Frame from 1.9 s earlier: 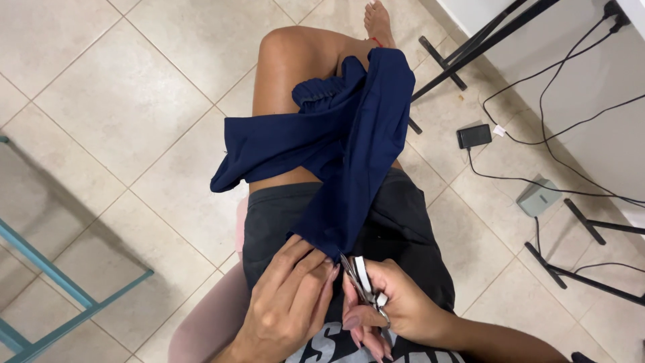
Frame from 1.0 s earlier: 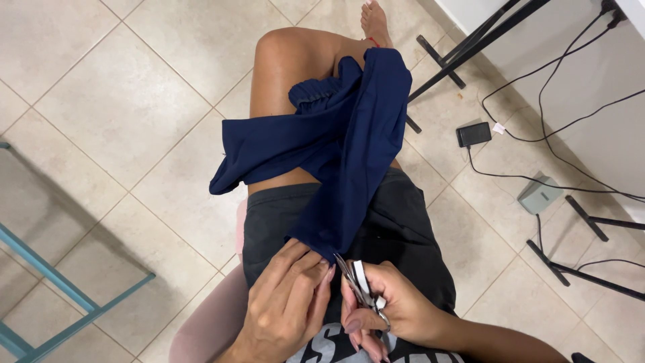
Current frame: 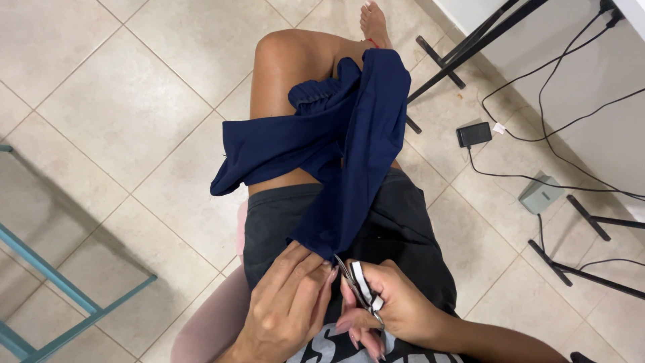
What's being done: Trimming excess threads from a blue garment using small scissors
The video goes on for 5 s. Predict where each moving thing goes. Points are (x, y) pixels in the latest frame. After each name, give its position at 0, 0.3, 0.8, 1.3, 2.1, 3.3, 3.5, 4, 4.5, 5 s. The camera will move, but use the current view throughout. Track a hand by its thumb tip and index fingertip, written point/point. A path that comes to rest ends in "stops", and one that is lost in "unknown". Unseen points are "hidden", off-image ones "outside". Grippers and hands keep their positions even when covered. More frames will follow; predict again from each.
navy blue garment: (348, 146) (349, 147) (347, 146) (342, 147) (337, 150) (347, 132) stops
small metal scissors: (361, 292) (395, 276) (385, 256) (387, 288) (429, 276) (381, 303) (382, 305) stops
left hand: (332, 268)/(328, 271) (326, 272)/(329, 269) (307, 251)/(313, 250) (320, 221)/(321, 248) (333, 251)/(328, 247) (348, 276)/(332, 276) (349, 276)/(335, 274) stops
right hand: (328, 324)/(355, 309) (349, 285)/(366, 270) (352, 231)/(357, 230) (342, 276)/(372, 260) (409, 341)/(376, 272) (361, 336)/(374, 328) (366, 342)/(375, 330) (361, 347)/(374, 332) (358, 338)/(378, 329) (362, 341)/(379, 333)

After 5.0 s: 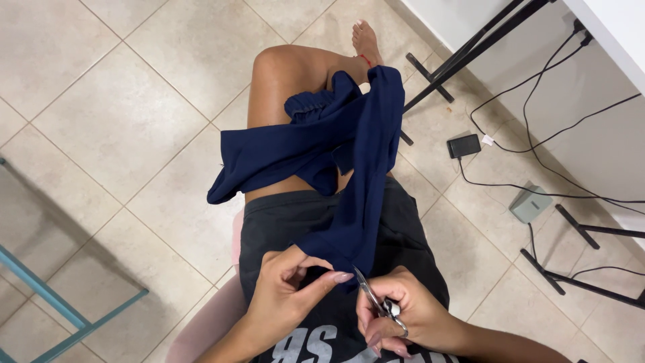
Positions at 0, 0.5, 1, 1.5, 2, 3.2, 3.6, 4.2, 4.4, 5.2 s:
left hand: (347, 276)/(332, 278) (347, 279)/(335, 278) (348, 281)/(337, 280) (348, 288)/(334, 284) (348, 289)/(336, 283) (348, 287)/(350, 273) (343, 268)/(313, 285) (344, 271)/(338, 272) (342, 270)/(339, 266) (344, 269)/(344, 258)
right hand: (357, 337)/(373, 330) (360, 341)/(377, 333) (368, 336)/(380, 334) (376, 340)/(385, 337) (363, 354)/(377, 338) (354, 344)/(374, 331) (350, 346)/(371, 331) (342, 341)/(369, 326) (344, 339)/(371, 327) (341, 335)/(371, 324)

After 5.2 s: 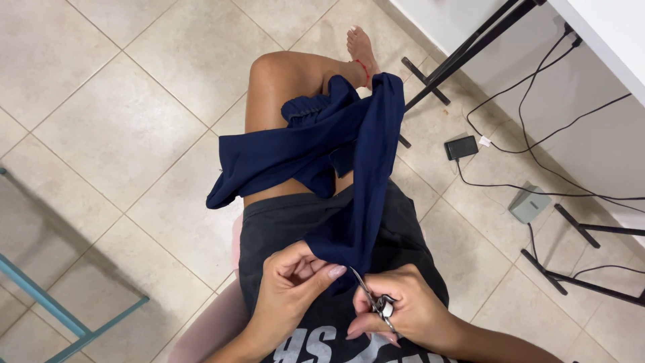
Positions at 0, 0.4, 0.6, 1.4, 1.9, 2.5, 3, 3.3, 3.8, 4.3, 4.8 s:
navy blue garment: (341, 140) (338, 143) (329, 146) (337, 144) (345, 143) stops
small metal scissors: (374, 302) (398, 264) (371, 247) (389, 252) (369, 295) (368, 294) (374, 299) (376, 300) (376, 301) (376, 304) (381, 308)
left hand: (343, 269)/(342, 258) (321, 253)/(322, 241) (319, 255)/(300, 215) (312, 250)/(303, 255) (333, 264)/(325, 266) (339, 257)/(317, 259) (346, 260)/(316, 253) (348, 262)/(318, 255) (350, 270)/(330, 246) (347, 269)/(345, 261) (353, 279)/(352, 256)
right hand: (340, 335)/(370, 323) (356, 263)/(356, 234) (336, 239)/(340, 234) (351, 241)/(358, 233) (352, 324)/(351, 331) (339, 322)/(355, 327) (344, 322)/(362, 330) (347, 320)/(367, 331) (356, 319)/(370, 331) (354, 329)/(370, 338) (366, 333)/(377, 343)

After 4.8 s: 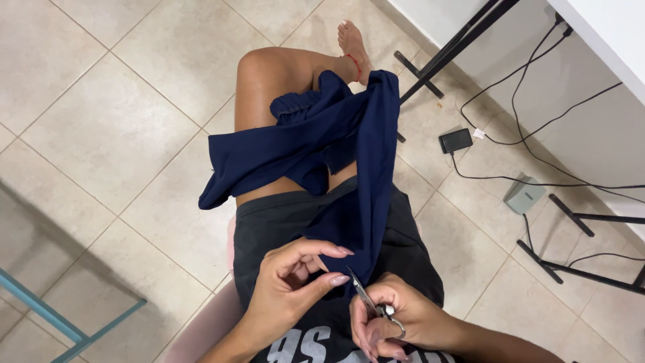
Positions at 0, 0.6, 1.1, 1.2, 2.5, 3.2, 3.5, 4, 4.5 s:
navy blue garment: (335, 137) (335, 136) (336, 137) (336, 137) (328, 144) (329, 140) (331, 141) (328, 162) (309, 160)
small metal scissors: (374, 306) (377, 306) (375, 308) (374, 308) (362, 237) (373, 250) (383, 260) (357, 261) (361, 238)
left hand: (345, 278)/(343, 255) (350, 282)/(352, 252) (347, 281)/(352, 253) (346, 280)/(352, 251) (309, 257)/(306, 233) (291, 239)/(297, 241) (309, 243)/(317, 256) (343, 247)/(345, 283) (315, 217)/(307, 190)
right hand: (358, 332)/(371, 341) (372, 327)/(376, 343) (346, 346)/(364, 339) (346, 345)/(364, 338) (331, 243)/(322, 217) (332, 238)/(346, 237) (344, 245)/(344, 241) (329, 257)/(362, 224) (335, 219)/(357, 218)

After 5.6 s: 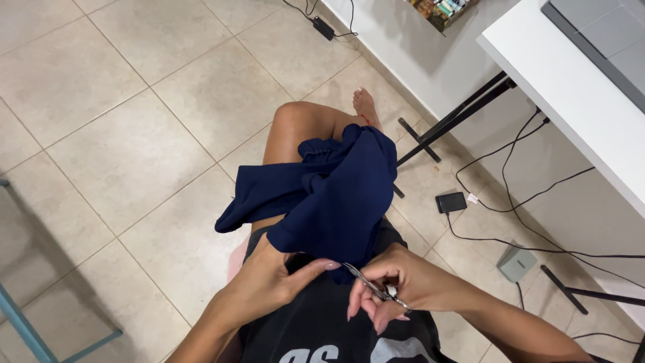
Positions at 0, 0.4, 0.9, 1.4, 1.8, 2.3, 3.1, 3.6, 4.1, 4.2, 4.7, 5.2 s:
navy blue garment: (333, 197) (336, 197) (339, 197) (335, 198) (307, 179) (303, 175) (303, 178) (325, 178) (340, 182) (342, 183) (354, 180) (356, 180)
small metal scissors: (378, 290) (374, 296) (374, 300) (400, 294) (301, 227) (290, 208) (312, 224) (350, 253) (375, 302) (381, 299) (387, 311) (380, 322)
left hand: (337, 264)/(336, 217) (341, 267)/(341, 224) (343, 271)/(344, 229) (328, 265)/(328, 227) (283, 230)/(273, 206) (247, 211)/(240, 205) (276, 230)/(275, 223) (307, 232)/(290, 222) (327, 263)/(331, 248) (334, 272)/(336, 254) (353, 289)/(356, 254) (354, 287)/(356, 259)
right hand: (368, 335)/(356, 314) (351, 334)/(348, 316) (344, 333)/(351, 321) (352, 300)/(351, 283) (290, 212)/(281, 204) (267, 206)/(271, 187) (297, 216)/(289, 210) (338, 241)/(326, 234) (363, 349)/(352, 304) (373, 347)/(364, 320) (392, 339)/(375, 346) (359, 350)/(365, 348)

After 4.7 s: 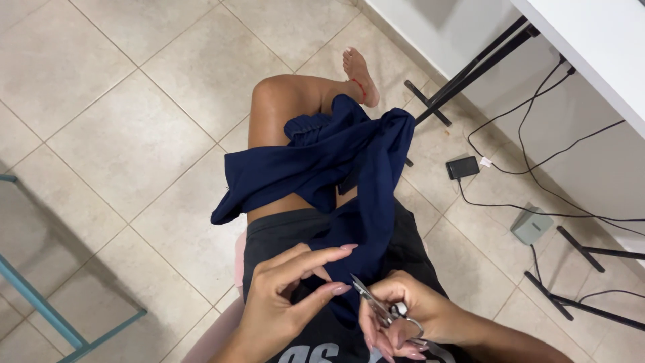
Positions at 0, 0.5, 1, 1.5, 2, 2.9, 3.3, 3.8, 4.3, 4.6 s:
small metal scissors: (384, 309) (378, 318) (382, 319) (387, 319) (383, 323) (384, 316) (388, 317) (384, 321) (382, 321) (380, 317)
left hand: (346, 286)/(348, 247) (347, 284)/(348, 253) (351, 286)/(350, 255) (352, 287)/(349, 254) (354, 291)/(351, 256) (355, 288)/(352, 259) stops
right hand: (388, 345)/(373, 344) (354, 352)/(364, 344) (355, 355)/(369, 348) (371, 356)/(376, 349) (353, 355)/(367, 351) (365, 353)/(372, 350) (368, 350)/(375, 347) (354, 356)/(367, 347) stops

